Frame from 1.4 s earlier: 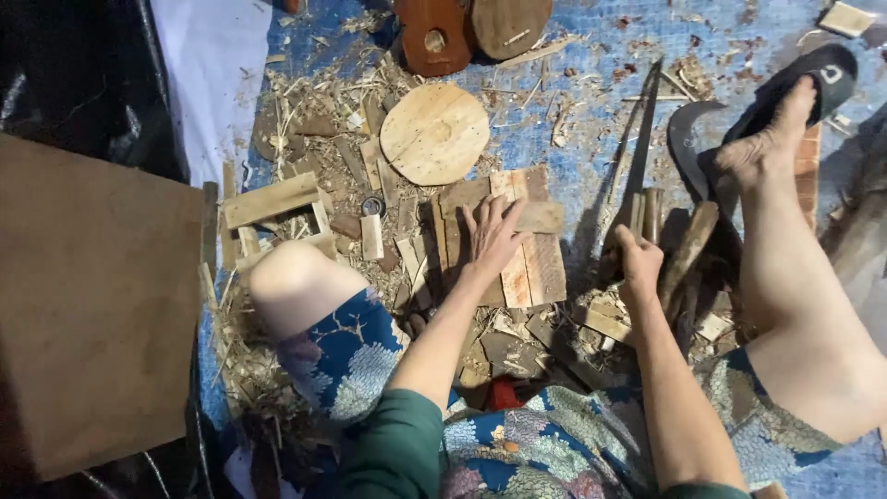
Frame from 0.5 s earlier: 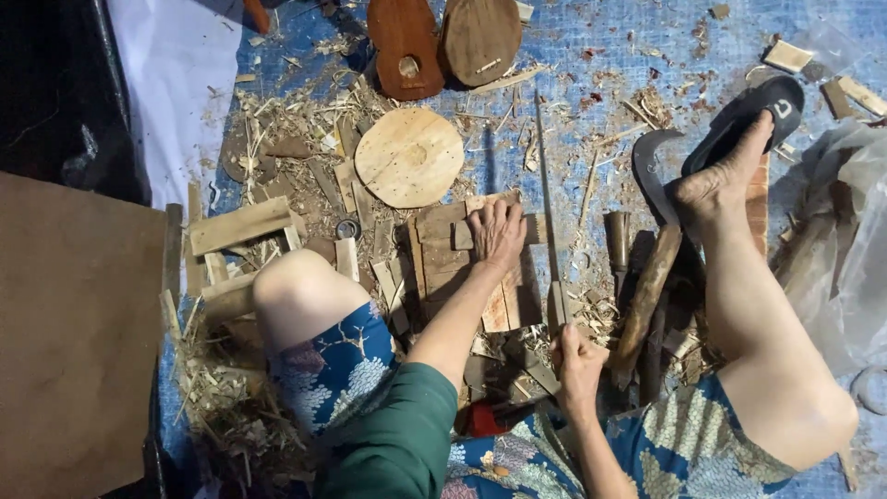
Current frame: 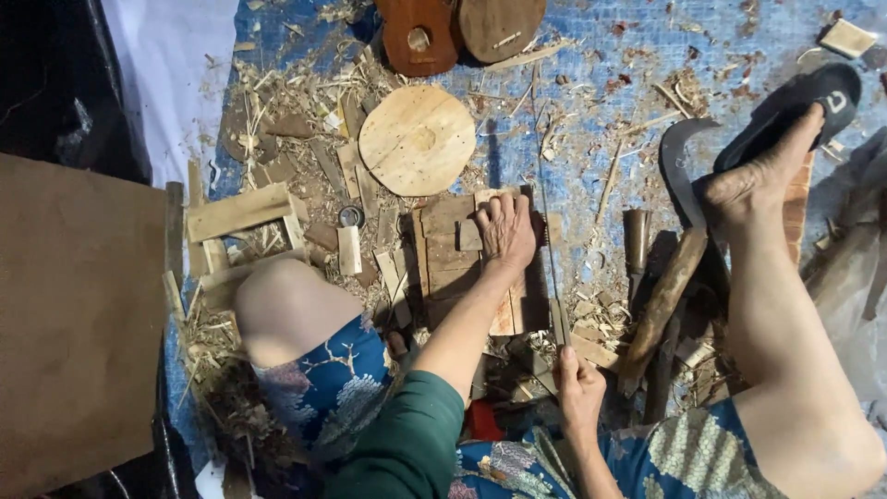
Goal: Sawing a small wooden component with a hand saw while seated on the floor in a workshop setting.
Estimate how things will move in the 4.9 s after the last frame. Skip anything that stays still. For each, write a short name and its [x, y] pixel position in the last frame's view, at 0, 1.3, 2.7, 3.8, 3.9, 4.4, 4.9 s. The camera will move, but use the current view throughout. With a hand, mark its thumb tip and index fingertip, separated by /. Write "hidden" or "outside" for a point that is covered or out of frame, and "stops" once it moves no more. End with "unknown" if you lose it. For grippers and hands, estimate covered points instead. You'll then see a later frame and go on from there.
hand saw with wooden handle: [550, 252] [552, 262] [554, 263] [542, 213] [548, 249] [552, 257] [550, 261]
right hand: [568, 351]/[555, 380] [577, 372]/[560, 398] [581, 361]/[567, 396] [559, 311]/[551, 349] [575, 355]/[564, 394] [579, 366]/[562, 390] [576, 372]/[558, 397]

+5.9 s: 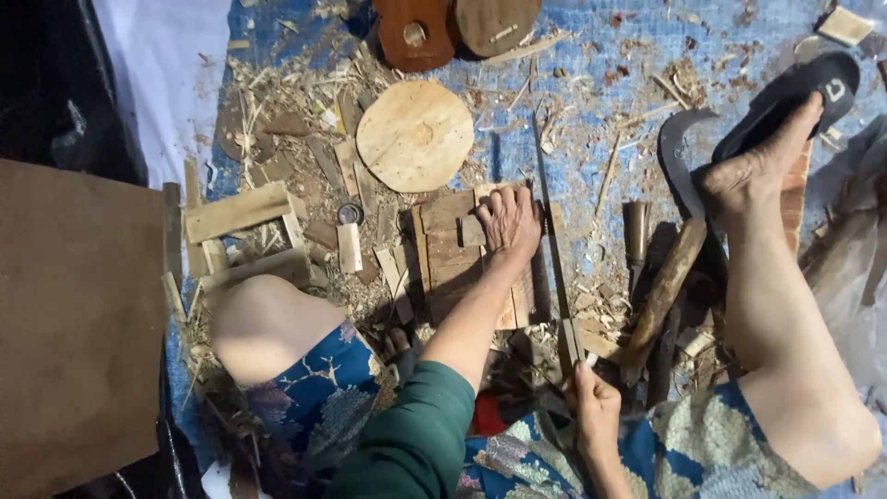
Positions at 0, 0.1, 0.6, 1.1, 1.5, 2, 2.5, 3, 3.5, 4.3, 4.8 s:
hand saw with wooden handle: [557, 261] [554, 249] [553, 236] [551, 218] [556, 255] [561, 257] [561, 260] [556, 263] [557, 264] [572, 228] [549, 230]
right hand: [583, 366]/[568, 396] [582, 353]/[565, 381] [581, 336]/[563, 366] [579, 317]/[561, 346] [588, 348]/[568, 382] [578, 363]/[580, 359] [579, 380]/[575, 368] [576, 379]/[564, 392] [580, 384]/[571, 396] [595, 350]/[579, 354] [573, 346]/[561, 349]

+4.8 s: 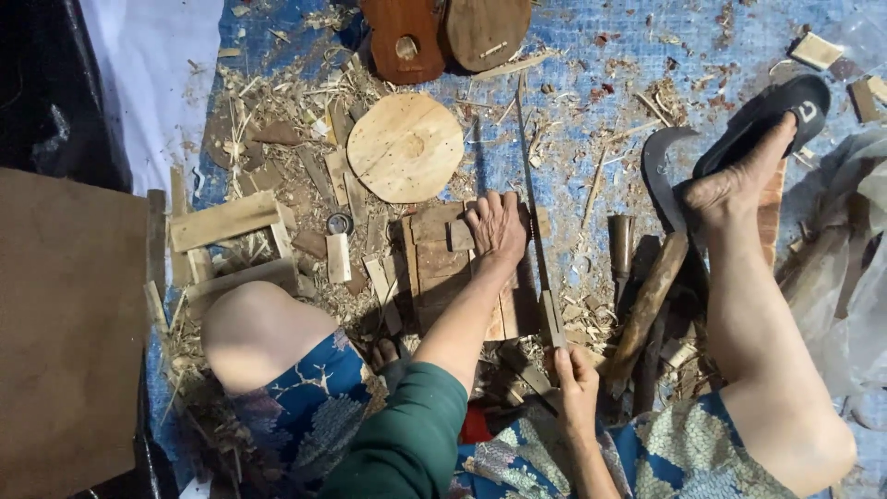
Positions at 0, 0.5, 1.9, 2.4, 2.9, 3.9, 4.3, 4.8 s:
hand saw with wooden handle: [538, 241] [534, 205] [538, 228] [542, 252] [547, 264] [547, 269] [545, 251] [546, 258]
right hand: [560, 354]/[549, 358] [564, 309]/[550, 322] [567, 324]/[558, 351] [578, 350]/[561, 363] [581, 364]/[562, 390] [582, 371]/[562, 393] [580, 352]/[562, 375] [576, 356]/[558, 383]

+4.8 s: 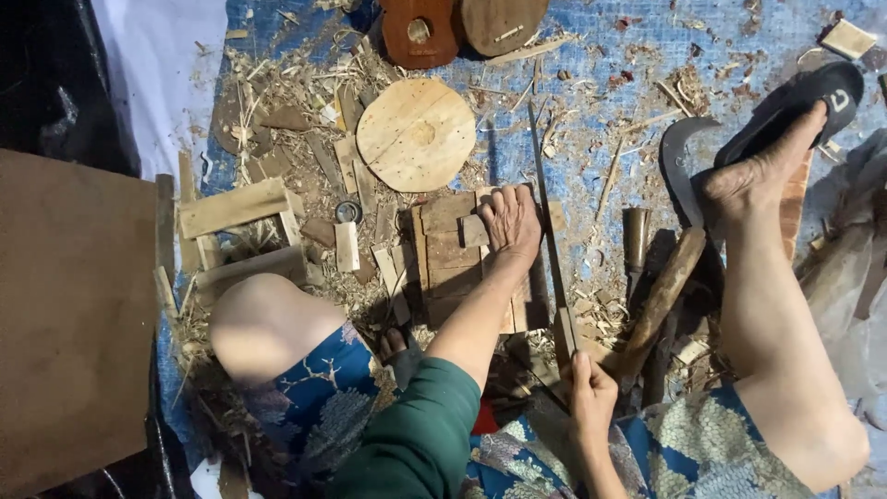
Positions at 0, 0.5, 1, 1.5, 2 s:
hand saw with wooden handle: [554, 255] [553, 252] [553, 231] [553, 214] [547, 196]
right hand: [582, 355]/[563, 381] [577, 351]/[562, 378] [576, 331]/[558, 361] [579, 308]/[566, 346] [575, 287]/[558, 314]

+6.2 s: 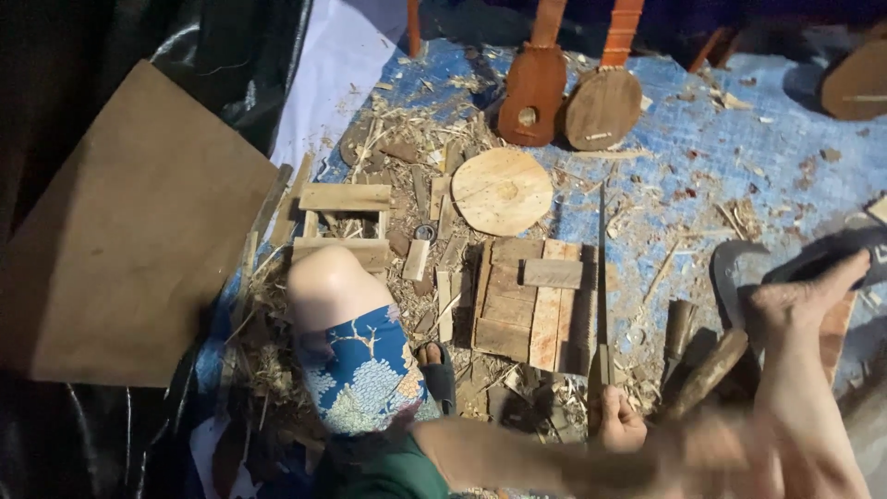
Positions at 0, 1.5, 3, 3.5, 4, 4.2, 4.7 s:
hand saw with wooden handle: [603, 298] [600, 309] [598, 288] [598, 310] [599, 326] [600, 276] [595, 295]
small flat rectangular wooden piece: [552, 273] [561, 288] [562, 293] [560, 293] [561, 293] [558, 293] [549, 297]
right hand: [865, 261]/[830, 247] [611, 408]/[592, 431] [608, 379]/[593, 395] [605, 403]/[588, 431] [609, 419]/[589, 442] [608, 367]/[593, 395] [602, 372]/[584, 394]

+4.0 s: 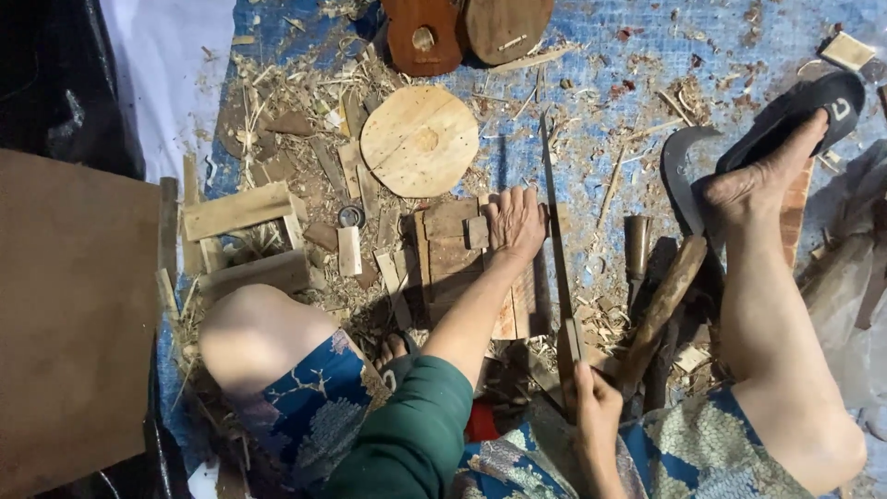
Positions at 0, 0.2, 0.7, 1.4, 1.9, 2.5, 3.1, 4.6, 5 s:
hand saw with wooden handle: [560, 265] [553, 211] [552, 230] [560, 261] [558, 250] [558, 219] [562, 270] [561, 263] [558, 271]
right hand: [581, 360]/[565, 384] [574, 308]/[563, 340] [569, 311]/[555, 334] [573, 348]/[560, 374] [574, 332]/[561, 356] [574, 308]/[563, 340] [577, 353]/[566, 375] [583, 353]/[572, 388] [579, 354]/[572, 390]

